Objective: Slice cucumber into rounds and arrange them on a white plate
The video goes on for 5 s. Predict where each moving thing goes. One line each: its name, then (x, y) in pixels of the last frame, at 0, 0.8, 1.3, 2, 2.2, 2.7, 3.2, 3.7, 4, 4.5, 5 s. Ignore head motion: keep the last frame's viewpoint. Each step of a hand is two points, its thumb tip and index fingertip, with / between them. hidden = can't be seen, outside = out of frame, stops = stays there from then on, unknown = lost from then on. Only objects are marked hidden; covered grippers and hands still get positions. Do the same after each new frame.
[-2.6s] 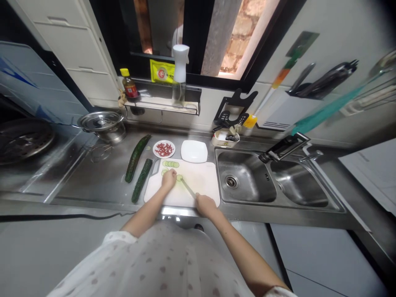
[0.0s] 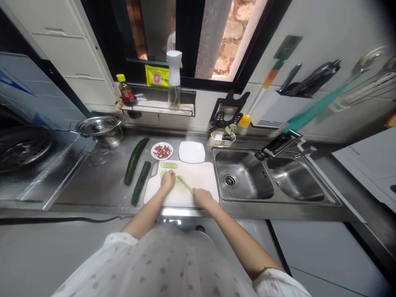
kitchen knife: (189, 188) (192, 193) (202, 188) (201, 190) (201, 189) stops
cucumber slice: (179, 178) (179, 178) (179, 178) (177, 178) (168, 177) (164, 177) (164, 176) hidden hidden hidden hidden
cucumber slice: hidden hidden hidden hidden hidden hidden hidden (175, 165) (176, 166) (175, 167) (179, 176)
left hand: (172, 176)/(175, 175) (174, 179)/(175, 175) (176, 178)/(176, 176) (172, 178)/(173, 177) (166, 177)/(166, 176) (159, 176)/(160, 176) (162, 175)/(163, 174) (171, 169)/(172, 164) (174, 166)/(174, 164) (173, 166)/(173, 165) (174, 175)/(176, 174)
right hand: (197, 194)/(194, 194) (198, 199)/(198, 200) (203, 194)/(203, 187) (202, 194)/(201, 186) (202, 194)/(202, 186) (202, 194)/(202, 190) (202, 194)/(204, 193) stops

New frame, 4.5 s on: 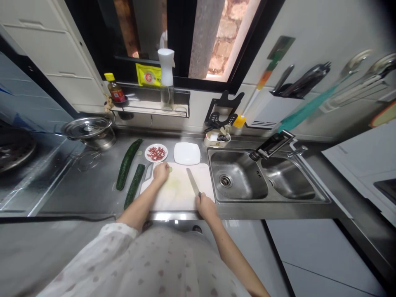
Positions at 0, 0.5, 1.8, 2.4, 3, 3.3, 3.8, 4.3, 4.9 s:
kitchen knife: (196, 189) (196, 189) (185, 197) stops
cucumber slice: (170, 169) (174, 178) stops
left hand: (167, 168)/(168, 168) (169, 178)/(170, 176) stops
right hand: (198, 196)/(200, 198) (198, 196)/(200, 197) (190, 206)/(193, 206) stops

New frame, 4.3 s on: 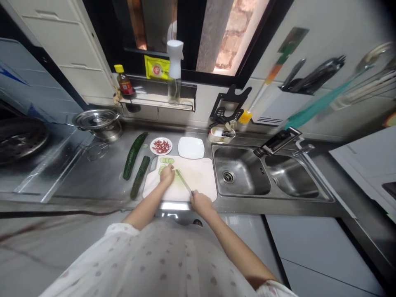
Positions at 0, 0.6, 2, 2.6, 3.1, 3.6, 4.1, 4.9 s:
kitchen knife: (187, 187) (188, 187) (194, 186) (200, 184) stops
cucumber slice: (177, 172) (177, 173) (178, 172) (179, 172) (165, 174) (163, 174) (162, 174) hidden
left hand: (172, 171)/(173, 168) (171, 171)/(173, 168) (173, 172)/(175, 169) (175, 171)/(175, 172) (162, 175)/(163, 174) (158, 175)/(159, 174) (158, 175)/(159, 174) (171, 161)/(171, 160)
right hand: (193, 196)/(194, 196) (193, 196)/(195, 197) (199, 194)/(200, 194) (203, 192)/(204, 192) stops

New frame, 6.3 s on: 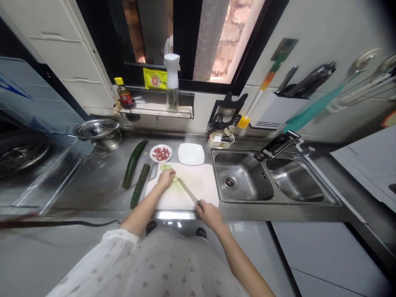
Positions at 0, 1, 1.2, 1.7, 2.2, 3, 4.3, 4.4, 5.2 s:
right hand: (197, 206)/(200, 206) (195, 205)/(197, 206) (195, 205)/(196, 205) (192, 202)/(194, 202) (192, 201)/(194, 202) (192, 201)/(193, 202) (192, 201)/(193, 201) (192, 201)/(194, 201) (196, 207)/(198, 207)

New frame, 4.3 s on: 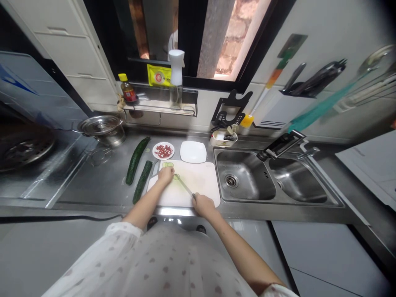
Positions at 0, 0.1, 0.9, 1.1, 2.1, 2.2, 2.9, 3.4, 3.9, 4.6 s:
kitchen knife: (188, 191) (188, 190) (192, 194) (193, 195) (197, 189) stops
cucumber slice: (176, 176) (176, 176) (176, 176) (176, 176) (177, 176) (177, 176) (177, 176) (164, 182) (164, 182) hidden
left hand: (172, 173)/(173, 172) (172, 173)/(173, 172) (171, 172)/(173, 172) (172, 173)/(174, 173) (175, 176)/(175, 174) (176, 175)/(176, 174) (177, 177)/(177, 177) (162, 183)/(163, 182) (160, 181)/(161, 180) (165, 174)/(165, 173)
right hand: (193, 198)/(195, 199) (194, 198)/(195, 199) (197, 204)/(199, 205) (198, 206)/(200, 206) (200, 197)/(202, 198) stops

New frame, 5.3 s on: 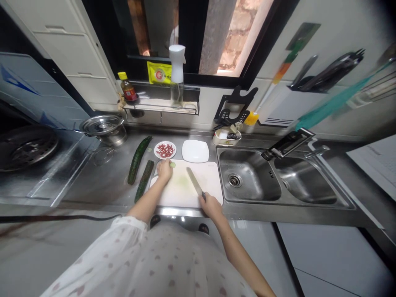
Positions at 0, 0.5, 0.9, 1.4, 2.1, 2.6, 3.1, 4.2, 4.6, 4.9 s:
kitchen knife: (198, 187) (198, 188) (198, 191) (195, 195) (195, 196) (193, 193) stops
cucumber slice: (173, 164) (180, 178) stops
left hand: (169, 166)/(171, 164) (179, 174)/(181, 175) (177, 172)/(179, 171) stops
right hand: (201, 196)/(203, 198) (201, 196)/(203, 198) (202, 200)/(203, 202) (199, 203)/(201, 205) (200, 205)/(202, 206) (199, 203)/(200, 204) stops

